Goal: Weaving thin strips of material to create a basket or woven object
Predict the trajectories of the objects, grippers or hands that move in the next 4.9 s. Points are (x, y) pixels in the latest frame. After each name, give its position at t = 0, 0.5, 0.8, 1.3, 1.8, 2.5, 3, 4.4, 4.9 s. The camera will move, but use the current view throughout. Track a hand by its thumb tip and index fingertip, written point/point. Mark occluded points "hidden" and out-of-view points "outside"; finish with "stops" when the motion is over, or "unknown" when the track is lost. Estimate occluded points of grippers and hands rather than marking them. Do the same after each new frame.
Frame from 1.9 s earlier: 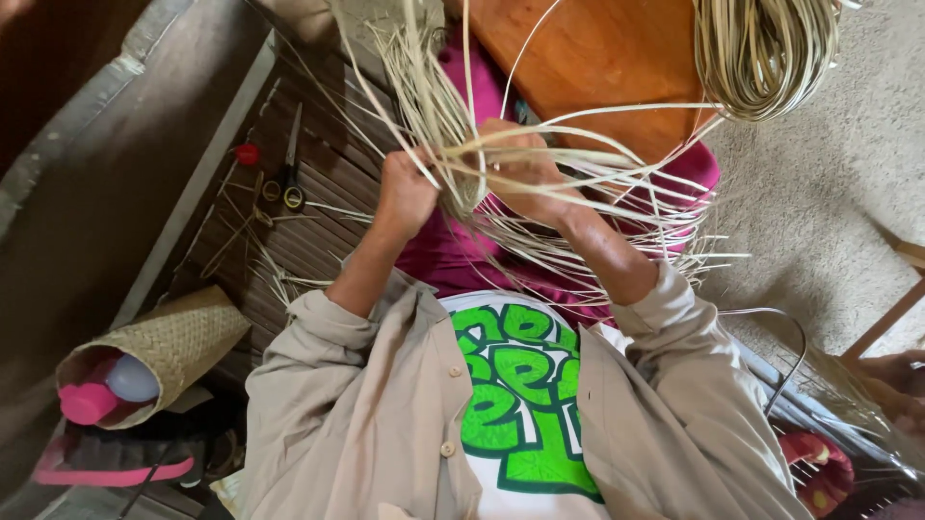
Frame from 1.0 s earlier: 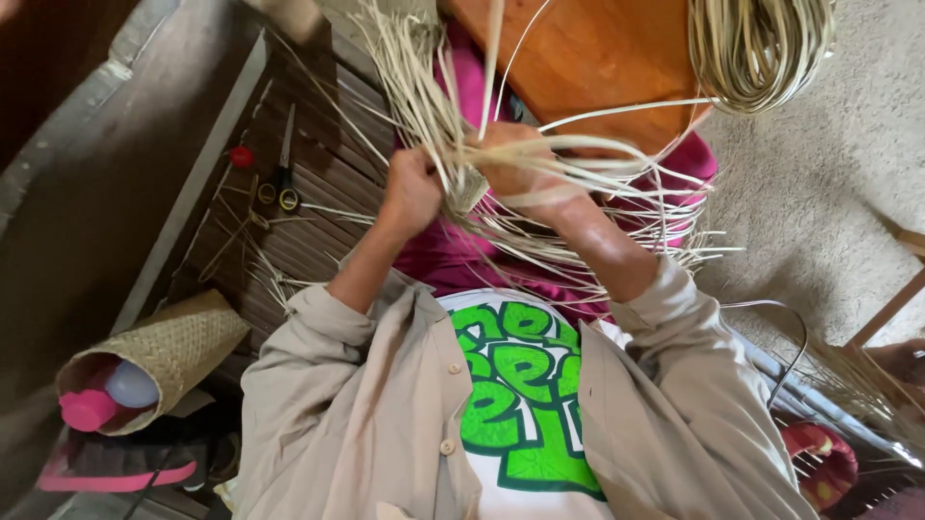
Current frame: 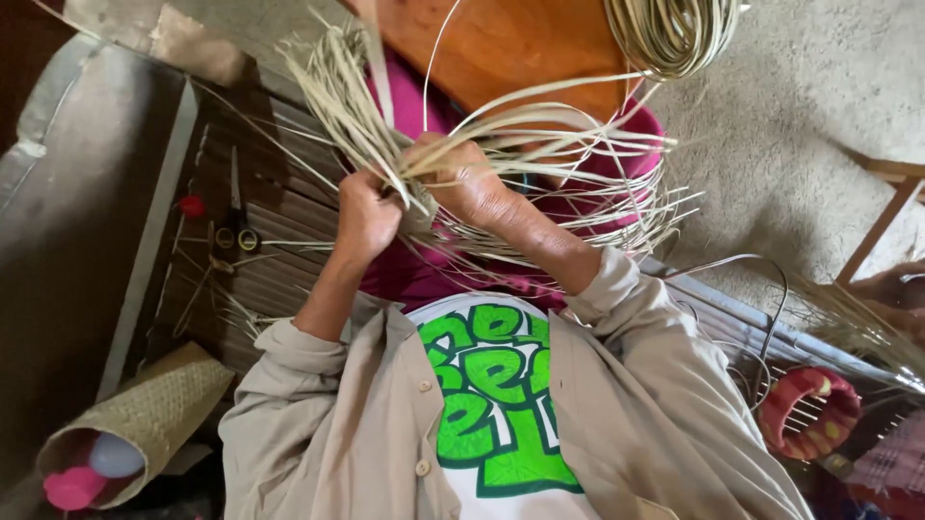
partly woven straw basket with long loose strands: (416, 207) (419, 203) (418, 189) (419, 192) (411, 188) (416, 179) (404, 181) (410, 180) (411, 174)
left hand: (409, 190)/(415, 178) (416, 173)/(412, 167) (407, 161)/(402, 174) (411, 171)/(401, 147) (234, 120)/(236, 117) (405, 156)/(382, 142) (337, 148)/(343, 153) (388, 157)/(380, 155) (456, 194)/(460, 181)
right hand: (411, 165)/(404, 164) (390, 189)/(398, 180) (632, 117)/(596, 123) (427, 246)/(425, 215) (435, 232)/(454, 230) (501, 232)/(511, 240) (485, 242)/(498, 244) (766, 118)/(754, 92) (518, 187)/(517, 182)

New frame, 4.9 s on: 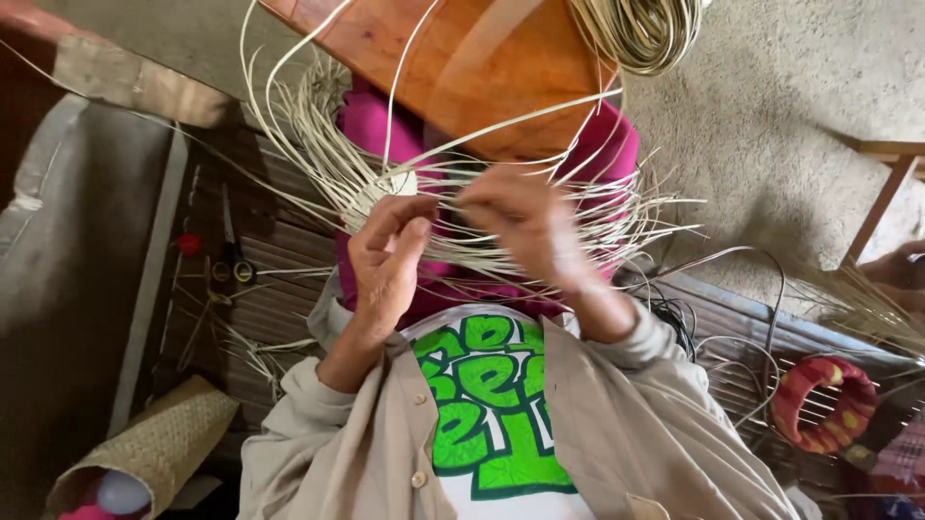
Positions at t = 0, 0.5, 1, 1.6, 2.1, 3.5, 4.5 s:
single thin pale straw strip: (470, 87) (384, 193) (274, 192) (465, 247) (440, 218) (374, 178) (501, 157)
left hand: (424, 214)/(429, 201) (363, 201)/(361, 215) (296, 207)/(302, 218) (446, 255)/(444, 254) (395, 254)/(398, 255) (202, 260)/(193, 269) (442, 221)/(423, 204)
right hand: (489, 202)/(487, 198) (464, 148)/(462, 151) (600, 110)/(591, 104) (462, 239)/(447, 209) (821, 97)/(841, 93) (614, 107)/(601, 115) (485, 175)/(483, 169)

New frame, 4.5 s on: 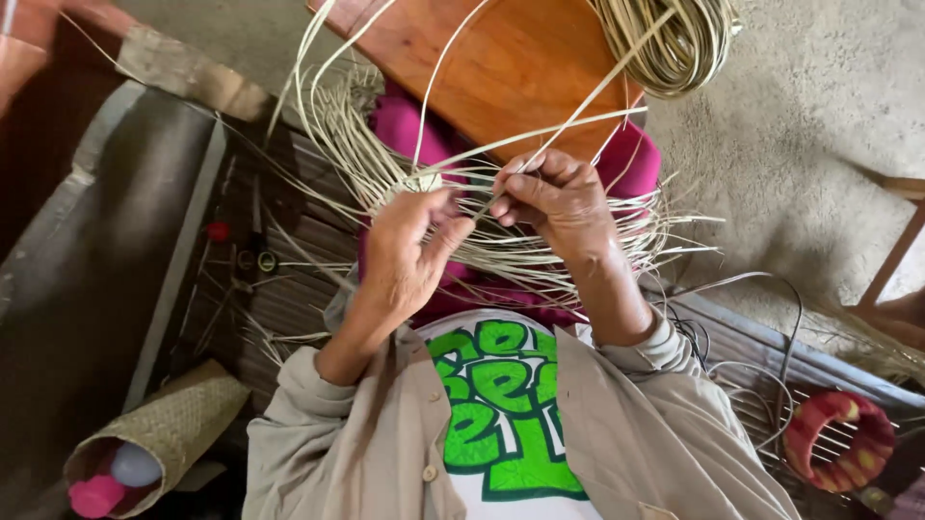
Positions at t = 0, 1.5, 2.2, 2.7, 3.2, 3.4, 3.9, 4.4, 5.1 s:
single thin pale straw strip: (528, 163) (423, 146) (468, 177) (482, 171) (493, 161) (504, 151) (495, 151) (465, 164) (468, 215)
left hand: (467, 220)/(449, 203) (423, 195)/(422, 198) (431, 183)/(434, 173) (458, 214)/(460, 218) (406, 187)/(412, 199) (315, 176)/(326, 197) (442, 227)/(442, 228) (420, 222)/(423, 234) (450, 228)/(457, 229)
right hand: (510, 180)/(508, 174) (642, 130)/(622, 155) (462, 192)/(457, 196) (474, 187)/(466, 187) (487, 174)/(484, 180) (496, 164)/(492, 171) (484, 168)/(478, 173) (637, 111)/(626, 112) (471, 215)/(474, 209)

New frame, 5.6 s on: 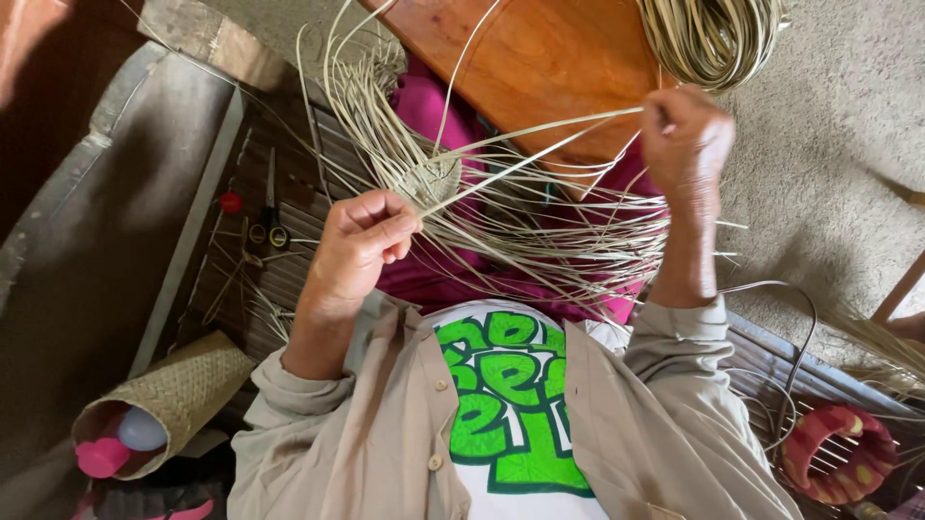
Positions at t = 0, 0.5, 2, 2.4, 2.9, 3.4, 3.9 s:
single thin pale straw strip: (506, 173) (473, 212) (404, 186) (426, 175) (425, 168) (436, 55) (416, 168)
left hand: (417, 219)/(416, 226) (461, 224)/(468, 218) (258, 87)/(272, 103) (260, 69)/(262, 87) (211, 45)/(211, 63) (331, 117)/(321, 115) (414, 184)/(403, 186)
right hand: (653, 102)/(644, 112) (474, 216)/(473, 214) (572, 245)/(567, 246) (664, 245)/(656, 229) (688, 241)/(683, 238) (514, 193)/(515, 189) (436, 169)/(431, 165)

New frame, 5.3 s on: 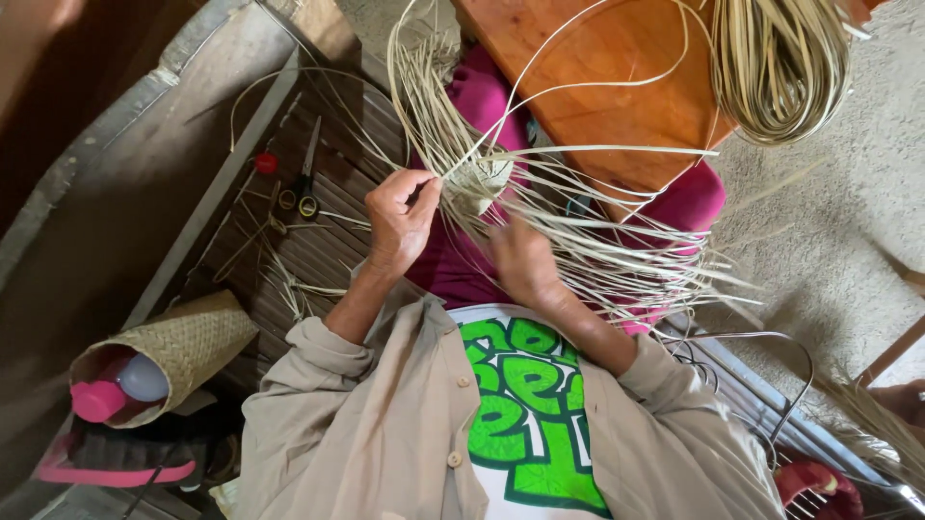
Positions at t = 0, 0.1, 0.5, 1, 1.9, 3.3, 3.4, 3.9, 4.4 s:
partly woven straw basket with long loose strands: (478, 183) (478, 183) (461, 199) (466, 198) (470, 200) (475, 193) (466, 196) (476, 199) (471, 204)
left hand: (440, 180)/(438, 178) (438, 181)/(437, 178) (434, 185)/(439, 182) (435, 180)/(435, 169) (445, 186)/(447, 180) (462, 176)/(456, 184) (458, 171)/(452, 178) (468, 182)/(467, 180) (469, 189)/(468, 187)
right hand: (489, 229)/(489, 226) (495, 215)/(508, 210) (435, 181)/(437, 178) (441, 165)/(434, 164) (448, 175)/(445, 161) (456, 178)/(463, 172) (462, 185)/(459, 187) (466, 177)/(471, 168) (477, 160)/(479, 167)

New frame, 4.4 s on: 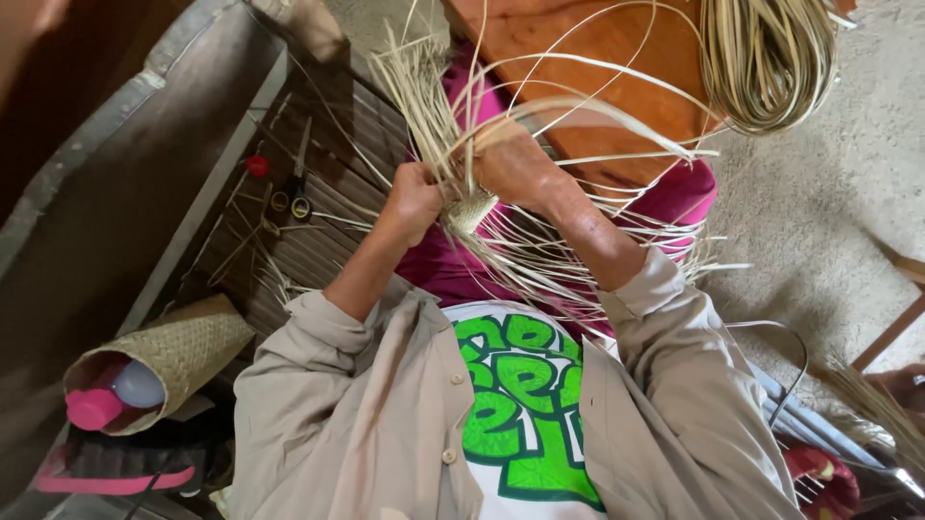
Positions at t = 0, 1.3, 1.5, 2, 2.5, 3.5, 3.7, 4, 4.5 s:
partly woven straw basket with long loose strands: (467, 204) (479, 194) (478, 190) (479, 192) (465, 196) (476, 187) stops
single thin pale straw strip: hidden hidden hidden hidden hidden hidden hidden (792, 125) (893, 194)
left hand: (464, 188)/(463, 187) (462, 165)/(458, 172) (470, 167)/(463, 176) (466, 161)/(468, 159) (408, 144)/(419, 163) (465, 159)/(456, 170) (465, 158)/(457, 169) (464, 158)/(457, 171) (450, 155)/(443, 176)
right hand: (472, 160)/(474, 166) (710, 155)/(698, 172) (761, 171)/(737, 204) (488, 235)/(496, 238) (475, 231)/(488, 239) (778, 124)/(787, 120) (781, 124)/(787, 120) (785, 131)/(786, 124) outside

